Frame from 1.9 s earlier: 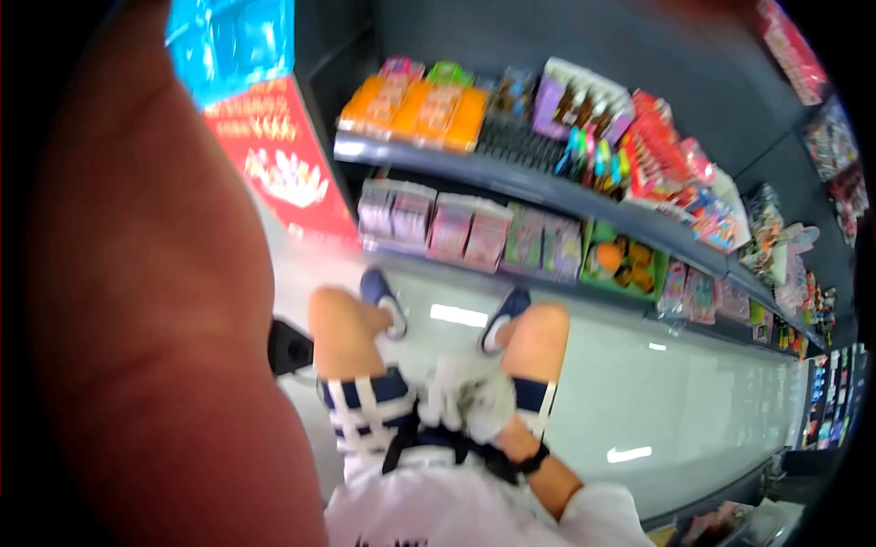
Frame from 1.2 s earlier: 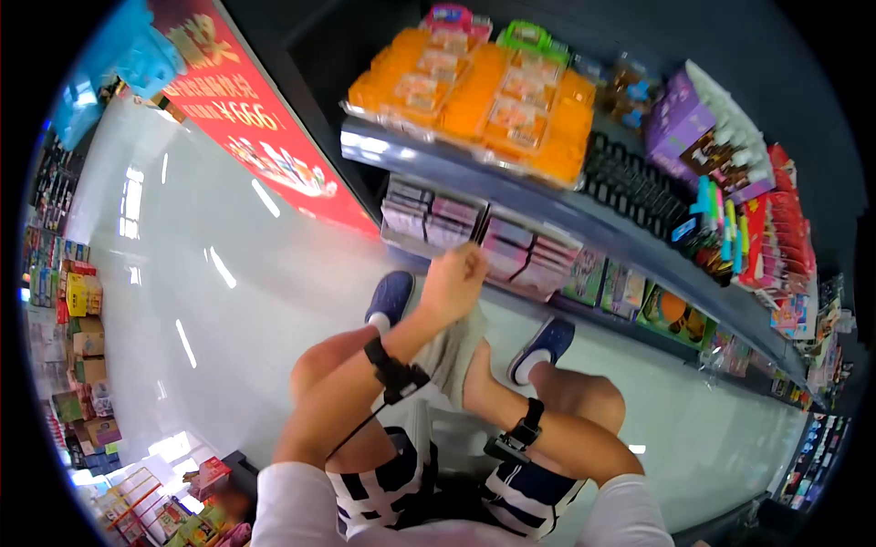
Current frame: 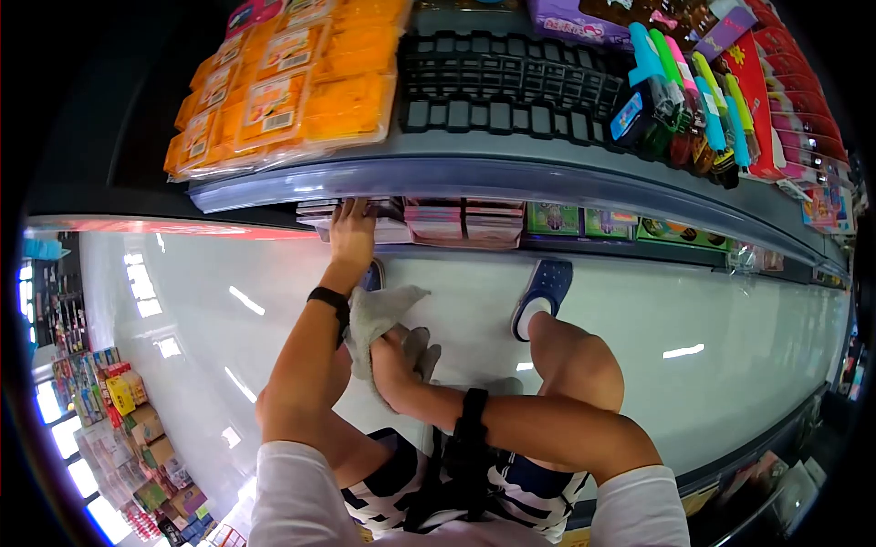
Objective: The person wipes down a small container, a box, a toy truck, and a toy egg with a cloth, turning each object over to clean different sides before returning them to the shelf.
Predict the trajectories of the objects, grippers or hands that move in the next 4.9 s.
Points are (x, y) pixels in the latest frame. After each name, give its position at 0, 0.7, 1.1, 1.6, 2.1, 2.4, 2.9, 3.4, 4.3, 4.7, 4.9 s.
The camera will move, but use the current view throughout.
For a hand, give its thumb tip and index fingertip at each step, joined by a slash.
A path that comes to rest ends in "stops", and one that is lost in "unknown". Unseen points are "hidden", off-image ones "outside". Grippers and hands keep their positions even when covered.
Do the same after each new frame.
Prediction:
grey cleaning cloth: (381, 321) (372, 320) (371, 317) (370, 311) (393, 309) (407, 303) (397, 305) (398, 303) (399, 307) (394, 311) (393, 311)
left hand: (372, 215)/(373, 209) (362, 230)/(364, 220) (368, 229)/(368, 222) (363, 231)/(365, 219) (370, 230)/(369, 227) (367, 230)/(369, 224) (371, 225)/(370, 221) (370, 225)/(372, 217) (367, 226)/(372, 214) (366, 226)/(377, 213) (372, 233)/(379, 221)
right hand: (368, 318)/(354, 329) (362, 316)/(349, 315) (358, 312)/(347, 317) (357, 317)/(348, 318) (379, 314)/(366, 310) (384, 311)/(372, 315) (376, 309)/(366, 313) (372, 307)/(362, 313) (376, 312)/(366, 321) (372, 321)/(362, 330) (369, 319)/(360, 328)

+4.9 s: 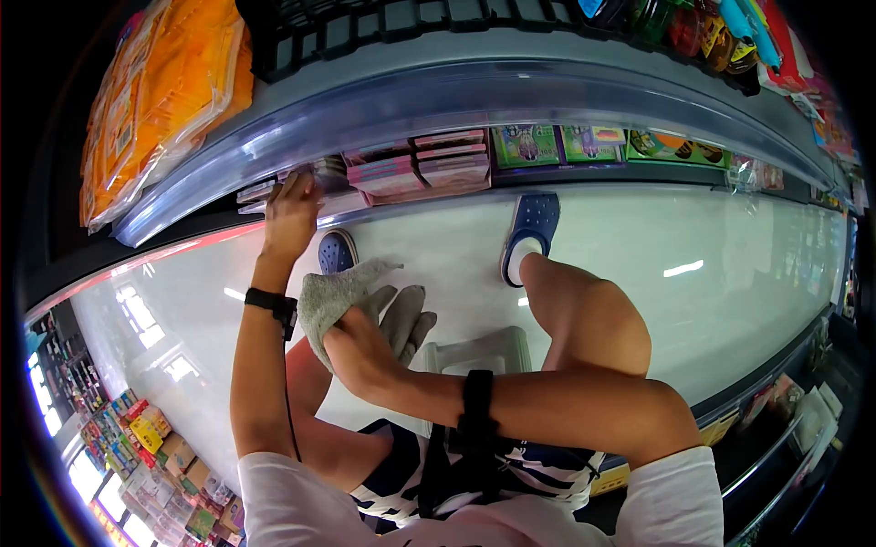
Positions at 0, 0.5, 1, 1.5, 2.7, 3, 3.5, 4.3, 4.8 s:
grey cleaning cloth: (348, 298) (350, 300) (353, 309) (349, 303) (304, 232) (319, 215) (324, 239) (583, 366) (503, 381)
left hand: (319, 208)/(324, 192) (317, 201)/(318, 197) (314, 202)/(315, 200) (316, 199)/(309, 197) (358, 227)/(348, 205) (343, 235)/(324, 210) (349, 229)/(328, 210) (561, 368)/(566, 304) (300, 300)/(235, 240)
right hand: (321, 316)/(317, 326) (329, 327)/(319, 332) (330, 334)/(324, 338) (325, 329)/(320, 335) (295, 240)/(303, 228) (309, 213)/(314, 196) (318, 223)/(321, 205) (617, 352)/(580, 302) (568, 355)/(528, 320)

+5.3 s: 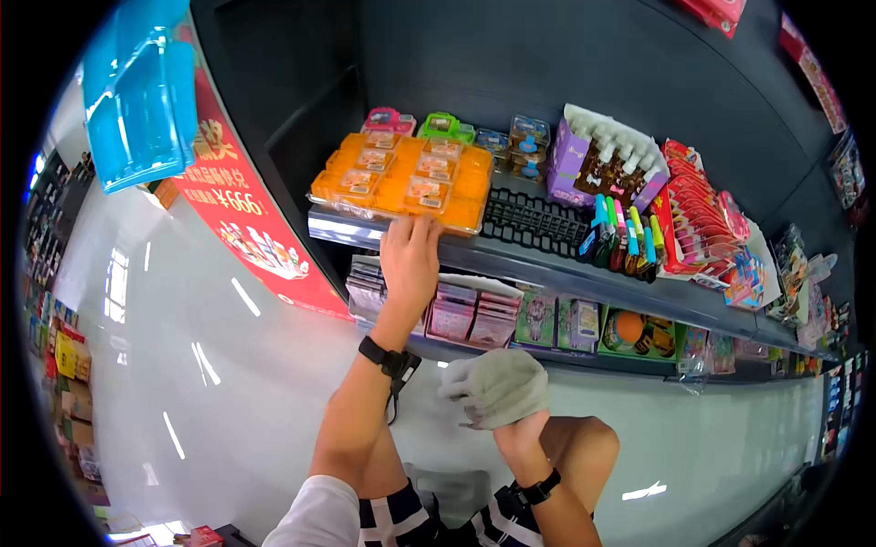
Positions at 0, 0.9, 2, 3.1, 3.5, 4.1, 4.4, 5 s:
grey cleaning cloth: (497, 387) (498, 382) (514, 370) (557, 359) (545, 363) (549, 341) (524, 360) (532, 353)
small orange plastic container: (427, 196) (431, 196) (448, 181) (541, 342) (519, 343) (525, 336) (443, 269) (425, 186)
left hand: (435, 225)/(430, 216) (431, 205)/(431, 178) (419, 164)/(448, 159) (543, 380)/(546, 334) (530, 343)/(527, 308) (532, 337)/(529, 307) (450, 269)/(446, 246) (445, 192)/(440, 161)
right hand: (539, 376)/(518, 356) (541, 374)/(520, 355) (554, 377)/(524, 354) (545, 339)/(546, 309) (534, 326)/(531, 311) (553, 324)/(543, 312) (531, 328)/(525, 326) (532, 323)/(526, 324)

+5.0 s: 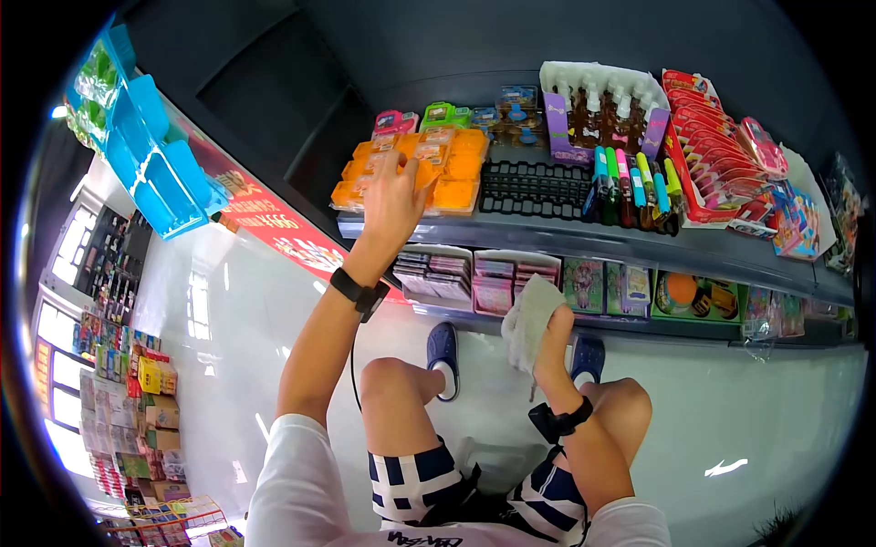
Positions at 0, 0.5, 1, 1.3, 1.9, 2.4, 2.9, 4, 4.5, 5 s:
grey cleaning cloth: (530, 321) (533, 320) (524, 318) (521, 320) (552, 315) (559, 307) (547, 316) (619, 314) (662, 346) (623, 399)
left hand: (426, 180)/(414, 155) (422, 163)/(424, 153) (433, 199)/(435, 161) (435, 199)/(438, 163) (544, 327)/(550, 283) (559, 326)/(575, 299) (549, 341)/(562, 308) (606, 309)/(610, 310) (658, 328)/(659, 322) (590, 309)/(589, 293)
right hand: (527, 291)/(522, 293) (531, 295)/(525, 288) (517, 302)/(515, 287) (516, 303)/(515, 288) (547, 303)/(539, 278) (567, 296)/(545, 282) (564, 300)/(549, 303) (614, 304)/(601, 302) (665, 338)/(647, 336) (587, 380)/(584, 383)

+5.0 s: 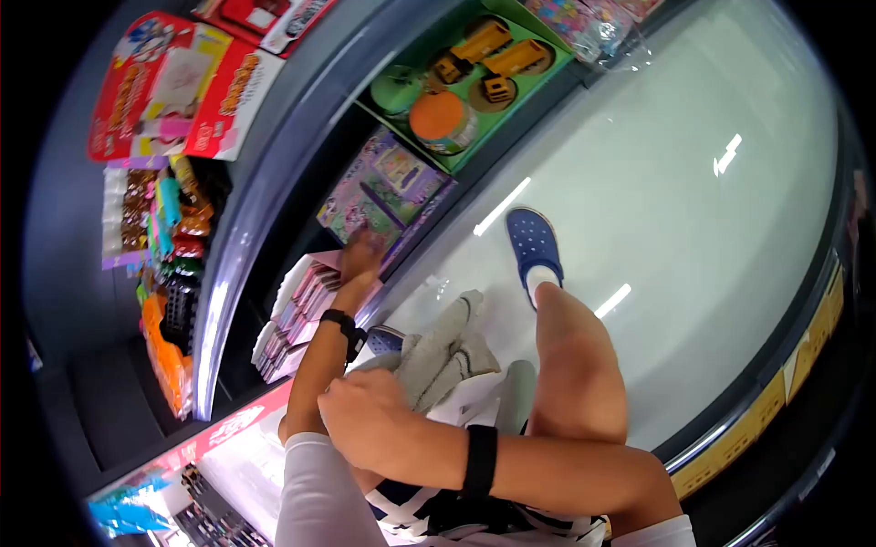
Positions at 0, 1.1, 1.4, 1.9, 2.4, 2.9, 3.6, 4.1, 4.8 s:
grey cleaning cloth: (438, 358) (460, 351) (437, 324) (357, 349) (332, 313) (319, 392) (345, 283) (274, 363) (285, 358)
purple toy box: (404, 175) (411, 184) (386, 206) (294, 340) (287, 399) (277, 306) (282, 370) (245, 365) (263, 337)
left hand: (385, 244)/(371, 232) (415, 185)/(371, 145) (400, 220)/(354, 174) (236, 364)/(269, 324) (287, 468)/(225, 358) (287, 362)/(216, 281) (247, 414)/(222, 322) (186, 399)/(190, 313) (225, 405)/(212, 326)
right hand: (338, 416)/(343, 418) (398, 414)/(400, 397) (393, 400)/(395, 392) (351, 366)/(349, 296) (335, 356)/(322, 299) (319, 397)/(295, 343) (332, 290)/(331, 284) (290, 407)/(266, 370) (270, 373)/(268, 308)

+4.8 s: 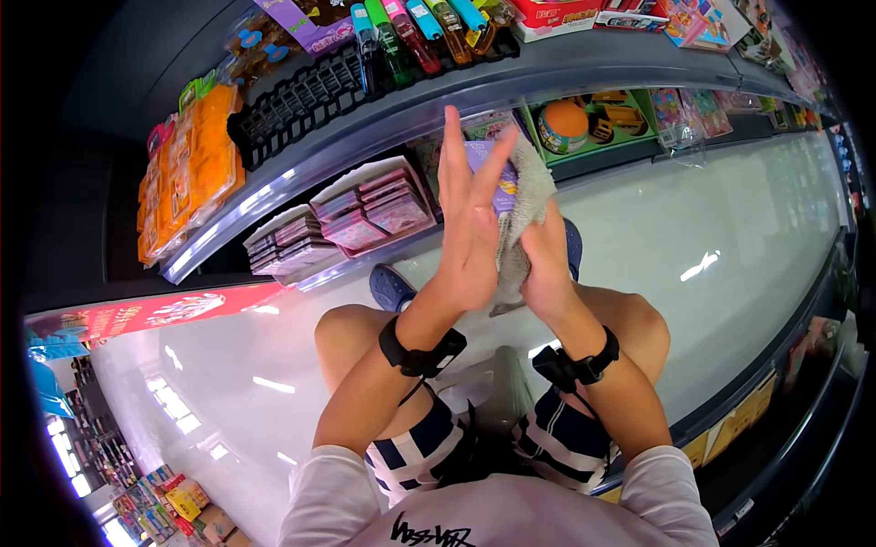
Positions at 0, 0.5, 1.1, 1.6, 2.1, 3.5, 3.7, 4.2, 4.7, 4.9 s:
grey cleaning cloth: (526, 205) (499, 190) (524, 242) (519, 211) (513, 189) (532, 151) (547, 154) (488, 191) (489, 189) (470, 196)
purple toy box: (493, 178) (465, 189) (495, 207) (493, 178) (469, 174) (509, 245) (477, 228) (437, 231) (455, 226) (447, 219)
left hand: (486, 206)/(513, 128) (410, 167)/(450, 109) (532, 269)/(524, 141) (499, 269)/(468, 116) (426, 168)/(438, 111) (508, 200)/(525, 151) (418, 157)/(494, 138) (380, 158)/(444, 102) (431, 186)/(449, 130) (421, 174)/(442, 140)
right hand: (519, 209)/(514, 158) (467, 247)/(473, 191) (527, 194)/(503, 163) (498, 210)/(499, 158) (486, 211)/(490, 161) (540, 143)/(515, 146) (563, 141)/(524, 127) (469, 281)/(453, 237) (491, 252)/(462, 182) (443, 281)/(442, 204)

